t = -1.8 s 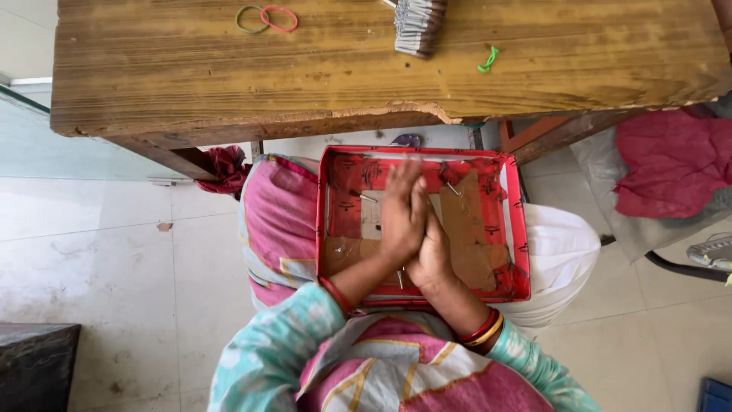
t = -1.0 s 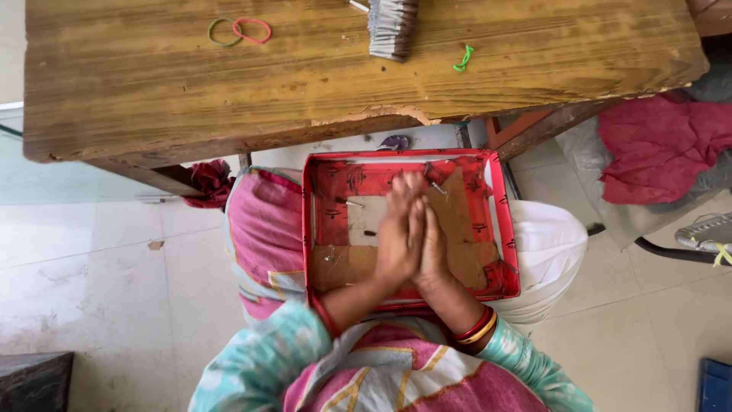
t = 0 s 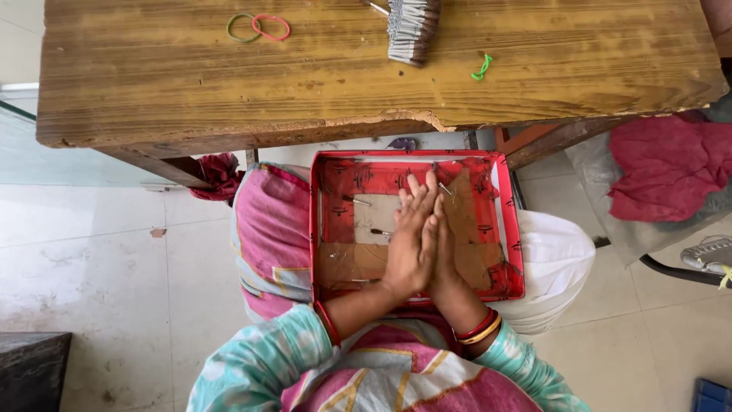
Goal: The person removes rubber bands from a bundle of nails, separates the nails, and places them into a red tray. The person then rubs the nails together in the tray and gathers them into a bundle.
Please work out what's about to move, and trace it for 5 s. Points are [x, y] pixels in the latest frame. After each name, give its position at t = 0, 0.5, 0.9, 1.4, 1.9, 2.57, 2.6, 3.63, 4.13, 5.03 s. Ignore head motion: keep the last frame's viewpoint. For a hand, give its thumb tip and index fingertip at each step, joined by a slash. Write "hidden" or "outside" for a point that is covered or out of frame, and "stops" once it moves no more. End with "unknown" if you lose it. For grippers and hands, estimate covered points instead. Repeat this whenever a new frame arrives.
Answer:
bunch of small metal brush-tipped pins: [426, 238] [428, 238] [407, 225] [406, 227] [409, 242] [408, 253] [406, 258] [366, 250] stops
bunch of small metal brush-tipped pins: hidden hidden hidden hidden hidden hidden hidden [384, 4] [388, 1] [427, 202]
left hand: [432, 224]/[428, 191] [434, 223]/[435, 192] [367, 178]/[399, 195] [377, 191]/[397, 182] [408, 237]/[415, 217] [406, 234]/[407, 233] [402, 228]/[403, 228] unknown
right hand: [443, 198]/[426, 172] [444, 209]/[425, 183] [456, 207]/[410, 201] [450, 217]/[414, 208] [416, 240]/[410, 224] [422, 261]/[426, 194] [420, 262]/[430, 192] [386, 36]/outside [370, 26]/outside [432, 194]/[426, 180]

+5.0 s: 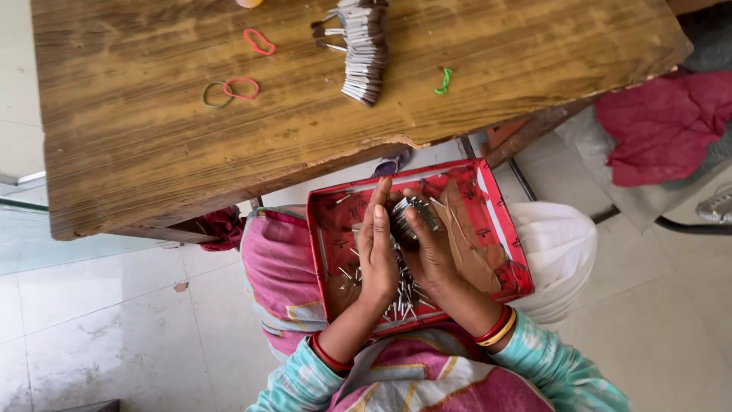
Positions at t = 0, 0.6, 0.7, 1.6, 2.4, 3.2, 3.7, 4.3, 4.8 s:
bunch of small metal brush-tipped pins: [413, 217] [415, 244] [435, 256] [433, 260] [408, 255] [408, 243] [421, 259] [417, 250] [409, 242]
left hand: [377, 210]/[383, 181] [422, 217]/[417, 187] [426, 226]/[423, 193] [435, 234]/[423, 197] [407, 224]/[400, 192] [397, 208]/[392, 180] [410, 219]/[401, 191] [427, 232]/[421, 199] [414, 214]/[405, 181]
right hand: [415, 210]/[407, 196] [431, 220]/[412, 195] [435, 222]/[419, 195] [443, 228]/[423, 195] [413, 211]/[395, 194] [418, 211]/[399, 193] [427, 220]/[409, 194] stops

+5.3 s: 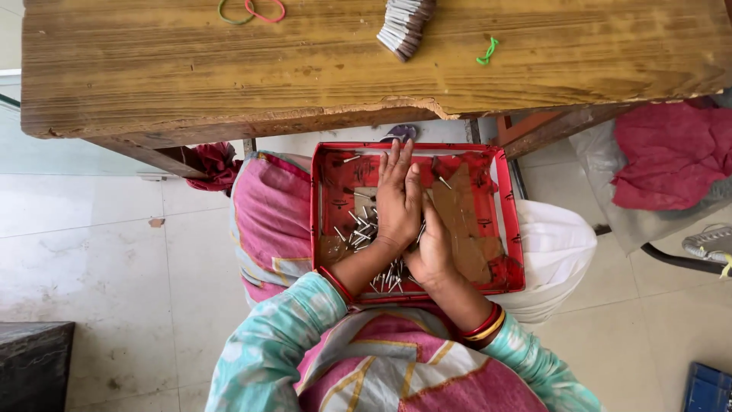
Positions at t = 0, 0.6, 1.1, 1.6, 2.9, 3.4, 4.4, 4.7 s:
bunch of small metal brush-tipped pins: [417, 227] [434, 239] [427, 233] [426, 229] [413, 218] [412, 220] [405, 206] [409, 216]
left hand: [429, 196]/[428, 167] [432, 195]/[428, 159] [430, 195]/[426, 159] [427, 196]/[426, 159] [424, 195]/[422, 161] [419, 191]/[422, 161] [360, 165]/[399, 184] [386, 192]/[407, 190]
right hand: [441, 199]/[425, 174] [442, 195]/[430, 169] [438, 197]/[425, 167] [437, 197]/[419, 171] [432, 195]/[418, 170] [434, 194]/[414, 171] [410, 220]/[405, 199] [407, 222]/[402, 206]

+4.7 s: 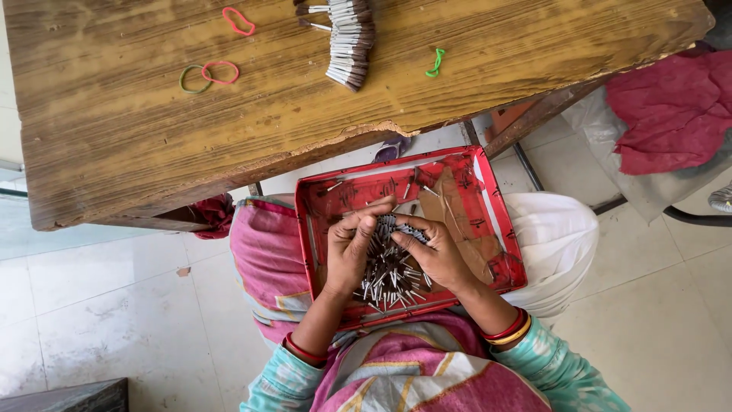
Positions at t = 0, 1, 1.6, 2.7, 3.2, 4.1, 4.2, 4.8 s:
bunch of small metal brush-tipped pins: [395, 231] [408, 244] [403, 244] [406, 246] [384, 259] hidden hidden hidden
bunch of small metal brush-tipped pins: [349, 59] [349, 59] [349, 59] [349, 59] [349, 59] [334, 38] [335, 39] [311, 35]
left hand: [364, 214]/[386, 207] [407, 259]/[410, 234] [378, 227]/[384, 237] [370, 230]/[370, 229] [340, 248]/[342, 245] [359, 255]/[361, 253] [359, 257]/[360, 255] [254, 95]/[233, 61]
right hand: [397, 235]/[389, 220] [403, 250]/[391, 245] [397, 250]/[388, 247] [406, 252]/[388, 230] [409, 190]/[396, 154] [336, 62]/[345, 27] [335, 59]/[347, 32] [309, 61]/[314, 38]

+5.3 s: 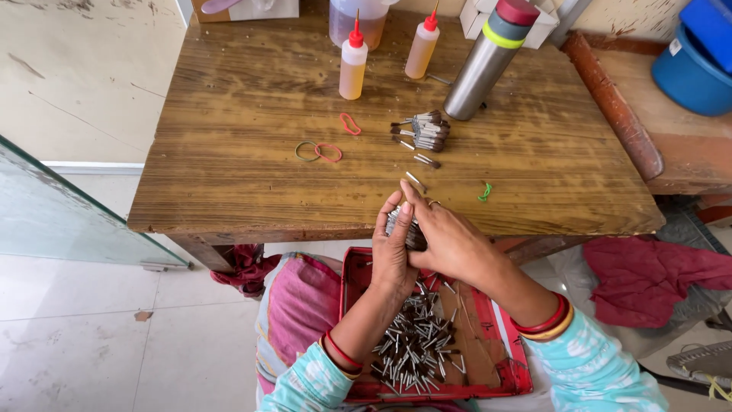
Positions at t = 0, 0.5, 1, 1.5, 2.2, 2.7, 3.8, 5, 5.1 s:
bunch of small metal brush-tipped pins: [405, 227] [446, 316] [441, 290] [457, 307] [457, 326] [443, 312] [465, 335] [463, 320] [476, 331]
left hand: [407, 207]/[402, 194] [452, 303]/[449, 286] [447, 276]/[435, 264] [472, 300]/[463, 283] [472, 324]/[469, 296] [462, 312]/[453, 293] [490, 351]/[481, 300] [470, 292]/[458, 265] [466, 281]/[458, 256]
right hand: [407, 247]/[407, 185] [440, 349]/[448, 285] [477, 319]/[484, 312] [478, 332]/[505, 297] [456, 366]/[463, 306] [493, 322]/[491, 315] [454, 373]/[494, 327] [482, 296]/[465, 272] [481, 293]/[463, 270]

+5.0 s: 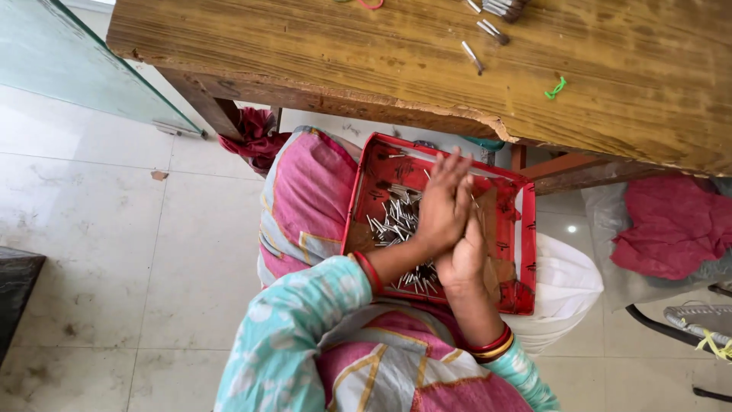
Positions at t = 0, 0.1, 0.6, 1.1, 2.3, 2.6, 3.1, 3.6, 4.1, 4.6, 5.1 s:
bunch of small metal brush-tipped pins: [456, 227] [467, 240] [468, 237] [454, 237] [456, 238] [453, 215] [453, 209] [449, 220] [454, 233] [453, 234] [450, 237]
left hand: [473, 198]/[470, 167] [473, 186]/[473, 157] [478, 197]/[483, 163] [466, 202]/[472, 177] [472, 207]/[479, 183] [470, 198]/[474, 170] [465, 186]/[468, 162] [456, 175]/[457, 150] [452, 163]/[451, 140] [461, 187]/[462, 161] [453, 190]/[454, 162]
right hand: [486, 206]/[475, 178] [485, 203]/[474, 175] [485, 191]/[476, 164] [476, 196]/[463, 172] [476, 195]/[460, 173] [479, 191]/[461, 168] [474, 184]/[455, 165] [471, 184]/[454, 160] [469, 197]/[455, 172] stops

